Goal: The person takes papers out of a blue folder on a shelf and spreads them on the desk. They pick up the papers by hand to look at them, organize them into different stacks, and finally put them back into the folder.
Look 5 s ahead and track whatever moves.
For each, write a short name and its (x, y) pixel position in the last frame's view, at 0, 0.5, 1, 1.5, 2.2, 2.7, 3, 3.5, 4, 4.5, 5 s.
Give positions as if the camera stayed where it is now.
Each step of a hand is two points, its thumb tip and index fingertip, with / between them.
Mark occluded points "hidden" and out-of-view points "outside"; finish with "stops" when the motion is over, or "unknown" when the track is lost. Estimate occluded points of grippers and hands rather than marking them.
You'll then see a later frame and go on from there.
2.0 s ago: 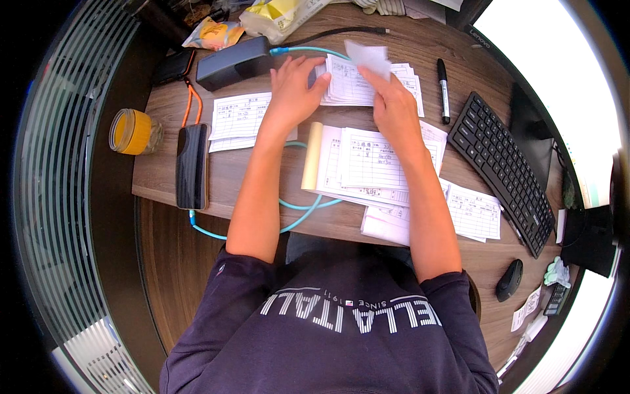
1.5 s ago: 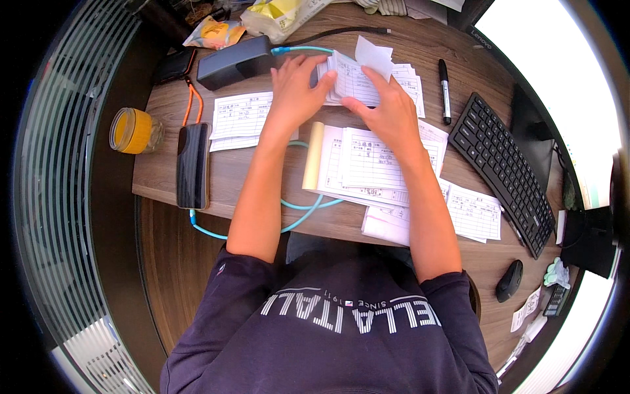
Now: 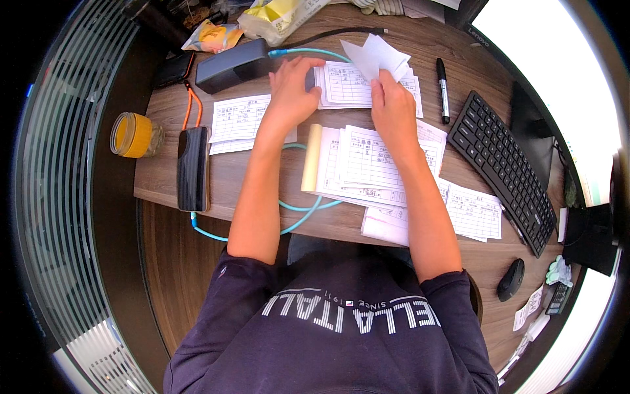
left hand: (317, 88)/(319, 64) (330, 79)/(309, 52) (326, 76)/(312, 53) (322, 71)/(319, 58) (329, 79)/(315, 54) (329, 66)/(316, 54) (326, 79)/(321, 59) (334, 70)/(327, 61) (339, 69)/(337, 53) (350, 94)/(345, 52) (348, 90)/(343, 49)
right hand: (374, 84)/(371, 74) (370, 91)/(367, 59) (364, 89)/(362, 69) (386, 80)/(384, 44) (368, 81)/(372, 72) (374, 98)/(359, 76) (381, 100)/(361, 73) (386, 85)/(396, 45) (389, 80)/(391, 52) (381, 87)/(373, 68) (358, 98)/(366, 74)

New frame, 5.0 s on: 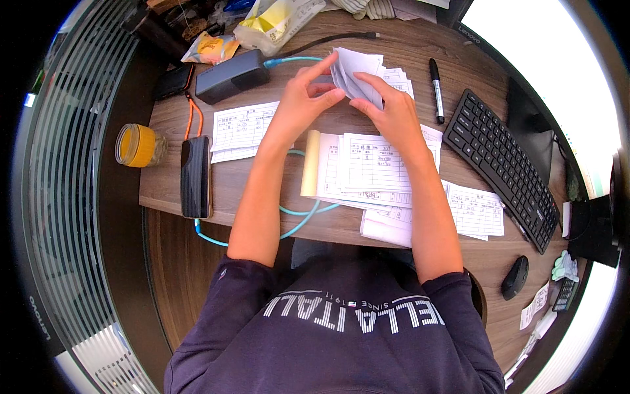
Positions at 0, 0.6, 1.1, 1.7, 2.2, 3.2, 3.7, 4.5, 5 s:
thick stack of paper forms: (364, 77) (366, 76) (365, 77) (363, 78) (366, 76) (395, 56) (394, 52) (378, 54) (367, 82)
handwritten paper slip: hidden hidden hidden hidden (328, 82) (352, 92) (330, 82) (256, 126) (257, 109)
thin stack of paper forms: (243, 131) (243, 131) (243, 131) (243, 131) (243, 131) (243, 131) (243, 131) (243, 131) (260, 118)
left hand: (342, 95)/(336, 55) (341, 90)/(333, 55) (330, 70)/(331, 55) (325, 79)/(329, 61) (343, 91)/(302, 49) (327, 95)/(315, 70) (286, 65)/(283, 71) (236, 139)/(229, 113) (263, 129)/(266, 99)
right hand: (353, 102)/(359, 78) (353, 100)/(360, 74) (355, 101)/(360, 75) (355, 102)/(359, 76) (355, 101)/(359, 75) (396, 79)/(397, 64) (398, 77)/(399, 65) (385, 80)/(384, 69) (358, 98)/(351, 87)

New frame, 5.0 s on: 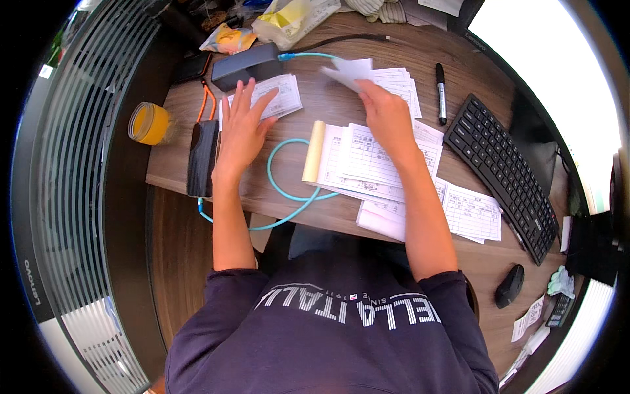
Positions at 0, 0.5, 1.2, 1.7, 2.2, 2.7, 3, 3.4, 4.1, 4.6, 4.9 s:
thick stack of paper forms: (374, 81) (379, 82) (376, 86) (377, 86) (383, 96) stops
small bundle of paper slips: hidden hidden hidden hidden hidden hidden (385, 161) (385, 161) (383, 165) (390, 157) (405, 130)
left hand: (272, 118)/(278, 90) (301, 86)/(298, 74) (333, 68)/(334, 57) (348, 80)/(335, 49) (312, 71)/(312, 55) (353, 89)/(356, 75) (354, 145)/(365, 116) (351, 146)/(363, 122) (362, 129)/(353, 137) (365, 120)/(355, 135) (362, 113)/(356, 135)
right hand: (365, 95)/(358, 84) (364, 96)/(353, 81) (358, 105)/(347, 82) (370, 103)/(349, 92) outside outside/(282, 392) (403, 162)/(416, 132) (385, 169)/(400, 132) (390, 161)/(401, 147) (378, 179)/(384, 148) (412, 154)/(410, 130)

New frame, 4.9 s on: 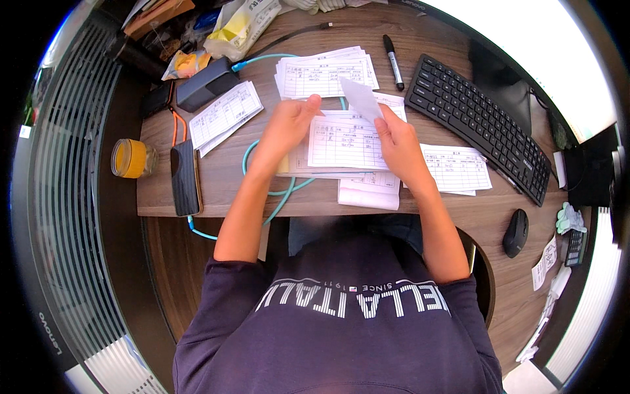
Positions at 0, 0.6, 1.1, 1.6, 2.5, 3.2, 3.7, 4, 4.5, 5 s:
small bundle of paper slips: (362, 102) (380, 91) (318, 63) (314, 68) (313, 68) (521, 162) (454, 154) (454, 151) (463, 147) (461, 154)
left hand: (319, 99)/(320, 122) (319, 113)/(320, 105) (272, 97)/(295, 78) (273, 97)/(290, 71) (298, 84)/(295, 77) (422, 197)/(431, 179) (420, 201)/(431, 177) (421, 190)/(428, 165) (428, 183)/(431, 167) (425, 180)/(425, 176)
right hand: (377, 125)/(370, 103) (396, 124)/(379, 100) (319, 93)/(315, 77) (316, 93)/(317, 79) (327, 84)/(321, 78) (522, 166)/(541, 151) (448, 192)/(453, 163) (449, 188)/(453, 162) (461, 172)/(460, 159) (460, 177)/(458, 163)

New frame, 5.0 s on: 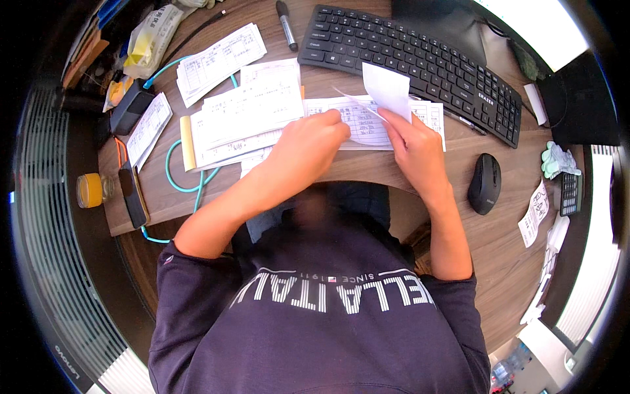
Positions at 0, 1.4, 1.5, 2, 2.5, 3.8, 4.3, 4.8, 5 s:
small bundle of paper slips: (382, 100) (263, 131) (265, 122) (277, 119) (165, 165) (145, 175) stops
left hand: (341, 140)/(341, 136) (227, 154)/(228, 131) (226, 148)/(227, 128) (244, 137)/(238, 126) (141, 177)/(128, 169) outside outside outside outside
right hand: (388, 127)/(382, 112) (270, 146)/(270, 84) (285, 100)/(298, 43) (304, 116)/(288, 103) (165, 146)/(158, 128) (247, 178)/(235, 184) (277, 276)/(277, 269) outside outside

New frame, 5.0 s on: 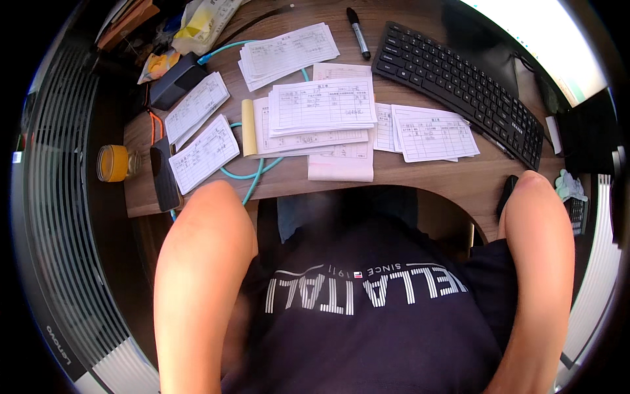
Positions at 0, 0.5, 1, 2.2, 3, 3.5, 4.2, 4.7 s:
handwritten paper slip: (290, 52) (290, 52) (297, 48) (317, 57) (321, 93) (308, 94) (304, 104) (313, 108)
left hand: outside (283, 263)/(296, 240) (283, 71)/(276, 44) (276, 109)/(288, 90) (303, 134)/(307, 119) (287, 66)/(282, 45) (281, 75)/(279, 55) (276, 73)/(275, 74)
right hand: outside (346, 126)/(347, 106) (324, 130)/(317, 93) (354, 128)/(349, 109) (358, 123)/(350, 108) (350, 106)/(331, 96) (350, 113)/(337, 101) (360, 122)/(347, 110)

